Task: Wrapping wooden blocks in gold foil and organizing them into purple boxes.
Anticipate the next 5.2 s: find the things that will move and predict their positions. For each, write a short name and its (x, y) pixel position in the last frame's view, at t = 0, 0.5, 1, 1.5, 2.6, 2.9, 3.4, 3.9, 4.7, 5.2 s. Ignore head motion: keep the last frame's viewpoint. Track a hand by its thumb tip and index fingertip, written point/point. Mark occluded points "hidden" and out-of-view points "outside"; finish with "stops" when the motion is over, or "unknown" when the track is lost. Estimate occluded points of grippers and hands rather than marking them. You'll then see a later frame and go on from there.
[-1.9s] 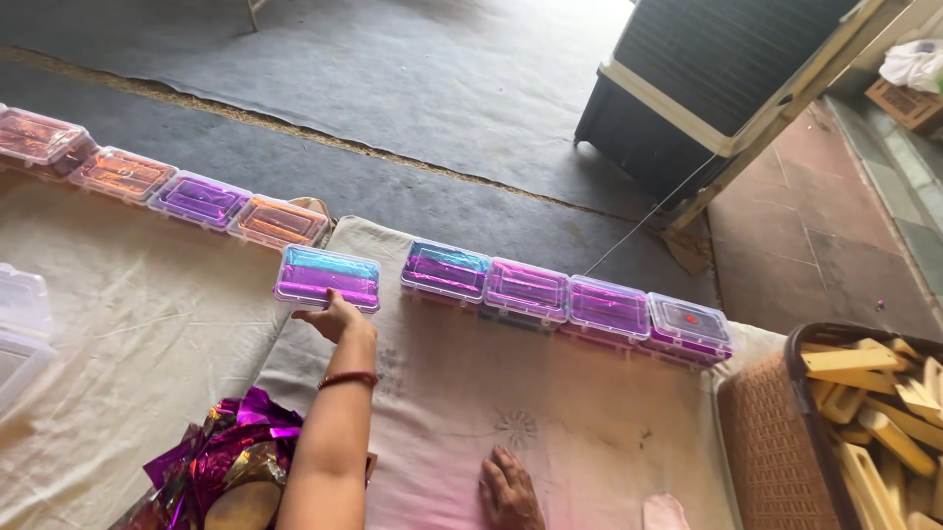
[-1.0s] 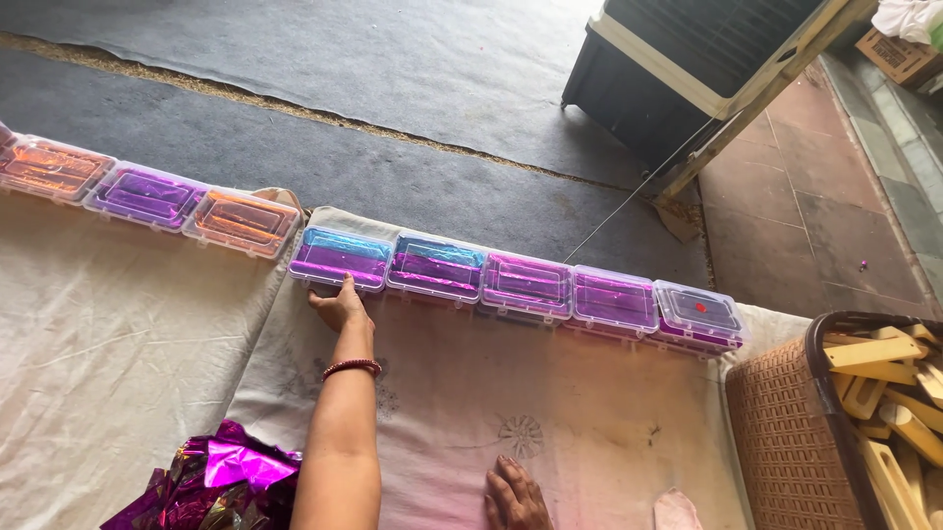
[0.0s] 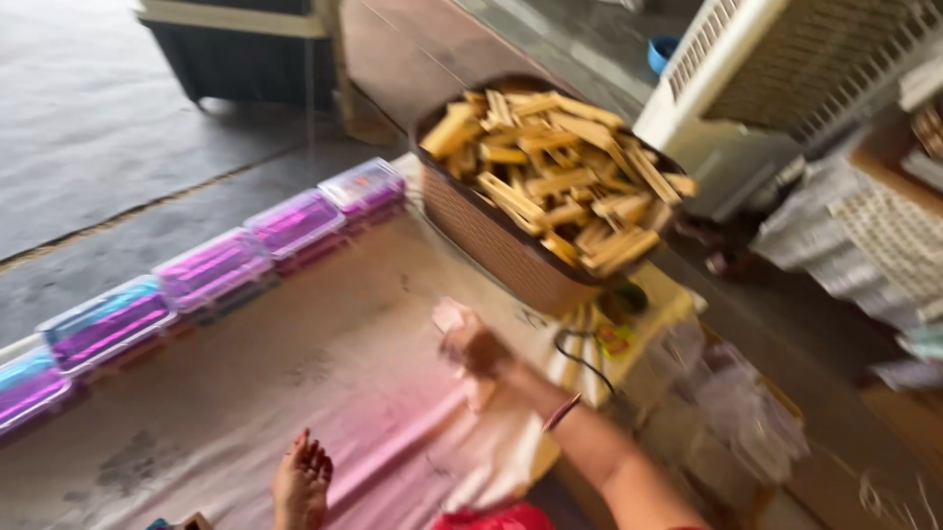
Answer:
pale pink wiping cloth: (464, 353) (464, 353) (464, 353) (464, 353) (464, 353) (464, 353) (499, 330) (381, 422) (380, 417) (358, 432)
slotted wooden block: hidden hidden hidden hidden (385, 439) (337, 453) (329, 457) (329, 457) (352, 451) (374, 430)
slotted wooden block: hidden hidden hidden hidden (460, 389) (380, 447) (402, 436) (389, 454) (390, 461) (431, 427)
left hand: (300, 438)/(303, 432) (343, 424)/(346, 422) (353, 446)/(360, 452) (367, 447)/(371, 447) (342, 452)/(343, 448) (355, 465)/(331, 453) (374, 460)/(366, 454) (379, 469)/(378, 459) (358, 458)/(340, 430) (359, 456)/(348, 445)
right hand: (446, 349)/(444, 345) (630, 240)/(634, 227) (626, 215)/(632, 217) (611, 300)/(604, 283) (415, 421)/(407, 411) (365, 430)/(353, 385) (499, 349)/(494, 343) (403, 445)/(389, 441) (396, 429)/(390, 422) (379, 475)/(362, 448)

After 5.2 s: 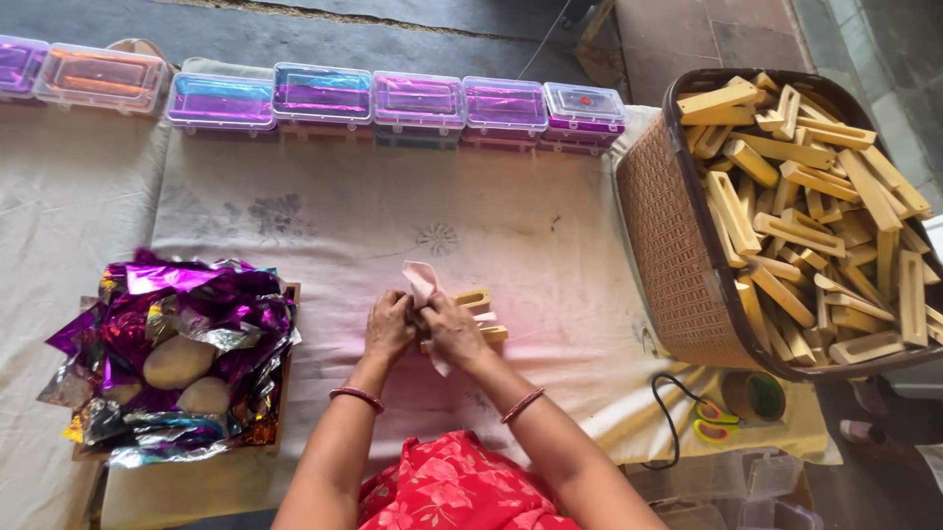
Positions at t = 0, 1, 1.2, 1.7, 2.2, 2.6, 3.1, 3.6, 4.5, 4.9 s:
pale pink wiping cloth: (427, 299) (506, 297) (459, 316) (553, 294) (503, 271) (477, 282) (504, 295) (443, 280) (484, 272) (434, 284)
slotted wooden block: (464, 300) (478, 292) (478, 292) (478, 292) (478, 292) (478, 292) (463, 292) (462, 293) (461, 294) (486, 289)
slotted wooden block: (486, 334) (459, 340) (465, 337) (478, 330) (474, 322) (470, 323) (470, 325) (471, 326) (473, 327) (478, 314)
left hand: (416, 318)/(413, 304) (449, 346)/(435, 307) (447, 349)/(442, 338) (454, 338)/(446, 300) (450, 329)/(446, 294) (453, 332)/(444, 293) (446, 317)/(434, 280) (446, 338)/(435, 293) (467, 323)/(439, 276) (439, 340)/(427, 288)
right hand: (427, 342)/(425, 312) (512, 311)/(508, 295) (467, 354)/(460, 335) (549, 312)/(555, 299) (490, 304)/(503, 269) (488, 295)/(481, 282) (504, 304)/(487, 293) (447, 321)/(450, 286) (489, 298)/(500, 270) (436, 321)/(443, 283)

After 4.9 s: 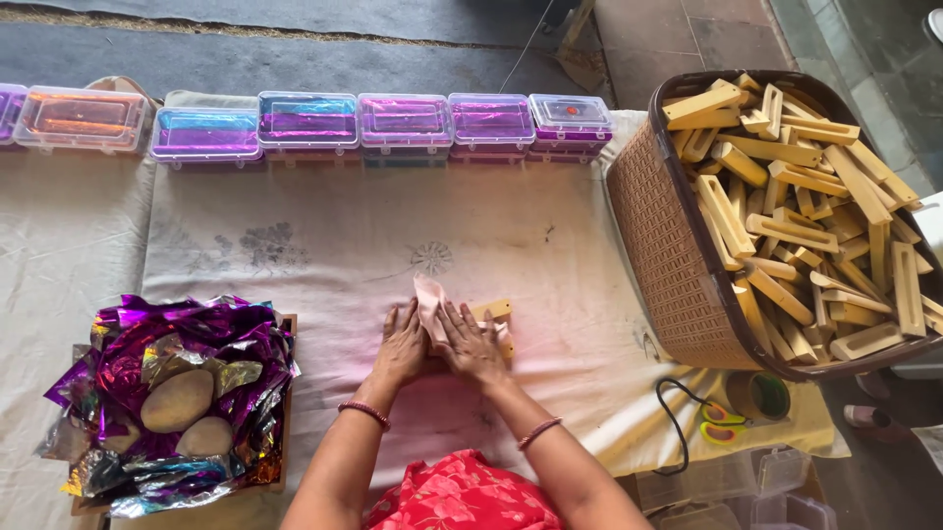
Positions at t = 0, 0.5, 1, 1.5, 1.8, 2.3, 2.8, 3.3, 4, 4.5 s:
pale pink wiping cloth: (435, 308) (453, 333) (419, 307) (417, 308) (467, 274) (498, 317) (464, 316) (456, 333) (441, 332) (468, 331)
slotted wooden block: (488, 309) (465, 304) (455, 300) (461, 294) (434, 313) (441, 307) (423, 319) (463, 302) stops
slotted wooden block: (480, 333) (486, 316) (472, 313) (473, 309) (443, 333) (444, 330) (434, 336) (478, 309) stops
left hand: (442, 360)/(428, 308) (444, 358)/(424, 312) (417, 340)/(404, 309) (418, 339)/(400, 310) (441, 351)/(412, 317) (439, 350)/(410, 315) (445, 346)/(413, 303) (433, 302)/(435, 303) (424, 294)/(423, 299) (445, 319)/(429, 269)
right hand: (439, 343)/(444, 304) (484, 336)/(478, 324) (407, 362)/(420, 314) (408, 372)/(424, 316) (458, 316)/(468, 280) (492, 297)/(485, 297) (466, 307)/(463, 284) (494, 298)/(501, 294) (471, 335)/(464, 340) (513, 308)/(516, 282)

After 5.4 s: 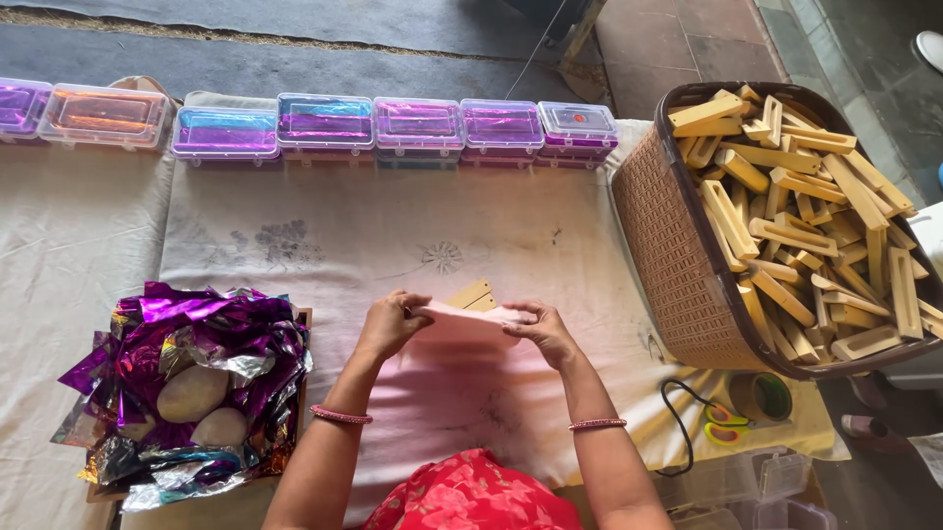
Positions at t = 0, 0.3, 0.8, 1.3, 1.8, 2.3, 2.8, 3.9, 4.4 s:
pale pink wiping cloth: (466, 327) (473, 340) (479, 369) (488, 359) (497, 351) (511, 267) (483, 284) (430, 307) (425, 313)
slotted wooden block: (467, 296) (467, 296) (467, 296) (467, 296) (467, 296) (454, 302) (442, 312) (465, 291) (464, 292)
slotted wooden block: (480, 305) (480, 305) (480, 305) (480, 305) (480, 305) (459, 320) (447, 330) (473, 307) (473, 307)
left hand: (433, 322)/(428, 301) (439, 330)/(450, 313) (477, 315)/(478, 333) (466, 335)/(484, 324) (482, 347)/(489, 303) (447, 351)/(422, 288) (443, 352)/(407, 300) (414, 337)/(407, 298) (414, 342)/(402, 297)
right hand: (507, 327)/(506, 302) (509, 303)/(513, 305) (483, 344)/(487, 336) (489, 342)/(485, 338) (494, 333)/(493, 326) (505, 286)/(505, 283) (483, 316)/(468, 296) (417, 361)/(430, 309) (417, 366)/(421, 314)

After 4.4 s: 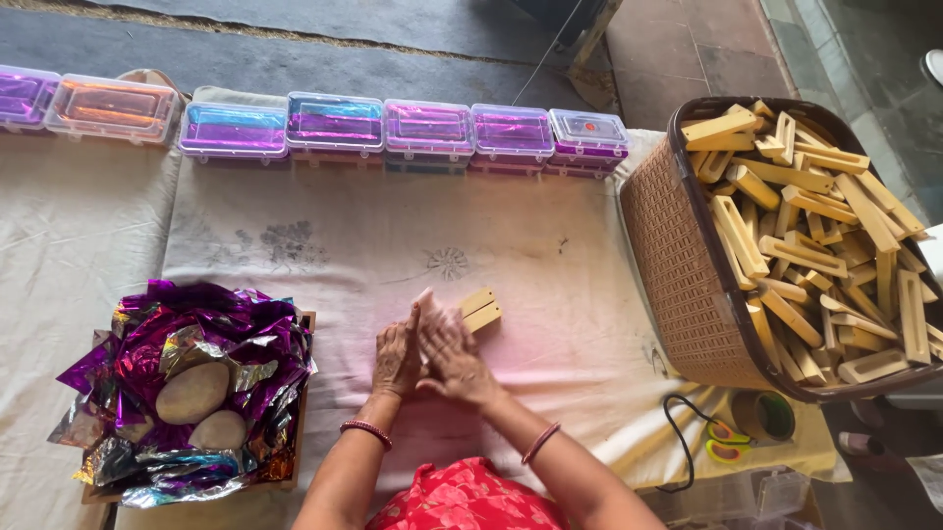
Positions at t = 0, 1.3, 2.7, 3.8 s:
pale pink wiping cloth: (433, 321) (497, 284) (497, 282) (456, 294)
slotted wooden block: (473, 302) (447, 316) (450, 299) (485, 287)
slotted wooden block: (480, 317) (451, 334) (449, 314) (494, 308)
left hand: (420, 349)/(411, 304) (440, 354)/(414, 303) (434, 337)/(408, 285) (434, 323)/(431, 299)
right hand: (423, 375)/(429, 322) (463, 324)/(484, 282) (457, 326)/(480, 286) (434, 352)/(441, 308)

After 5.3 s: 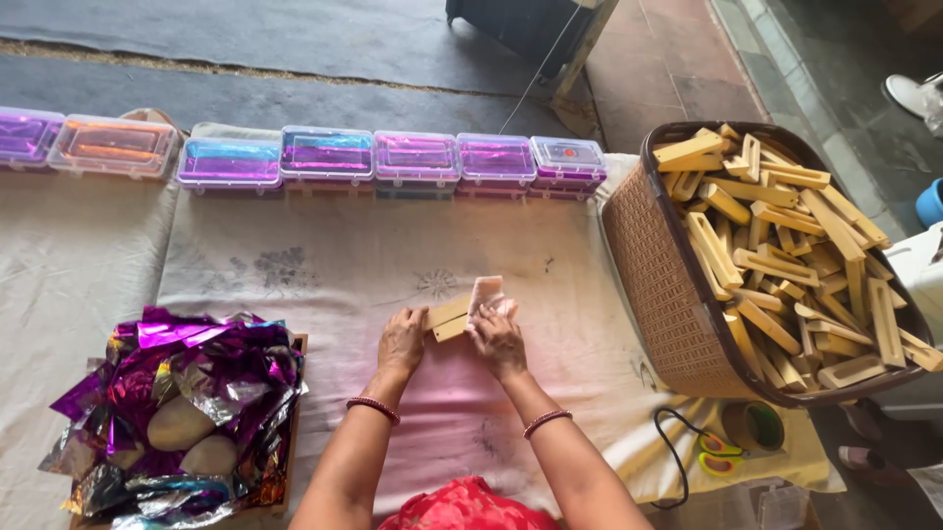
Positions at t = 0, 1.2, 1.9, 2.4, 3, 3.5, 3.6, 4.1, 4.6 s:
pale pink wiping cloth: (489, 300) (458, 297) (438, 318) (447, 314) (473, 292) (472, 288) (488, 278) (477, 315) (483, 302)
slotted wooden block: (448, 311) (438, 324) (457, 309) (463, 307) (448, 331) (450, 331) (445, 310) (420, 301) (420, 301)
slotted wooden block: (452, 328) (460, 296) (460, 296) (460, 296) (460, 296) (460, 296) (460, 296) (462, 328) (461, 316)
left hand: (420, 326)/(425, 307) (421, 334)/(429, 327) (423, 336)/(431, 333) (426, 335)/(435, 330) (426, 336)/(435, 333) (428, 335)/(437, 333) (416, 324)/(423, 322) (441, 353)/(441, 338) (438, 348)/(439, 332)
right hand: (469, 329)/(474, 314) (476, 294)/(469, 282) (454, 326)/(444, 314) (441, 340)/(436, 333) (473, 319)/(462, 315) (487, 305)/(464, 296) (498, 301)/(480, 287) (479, 336)/(471, 326) (478, 320)/(472, 316)

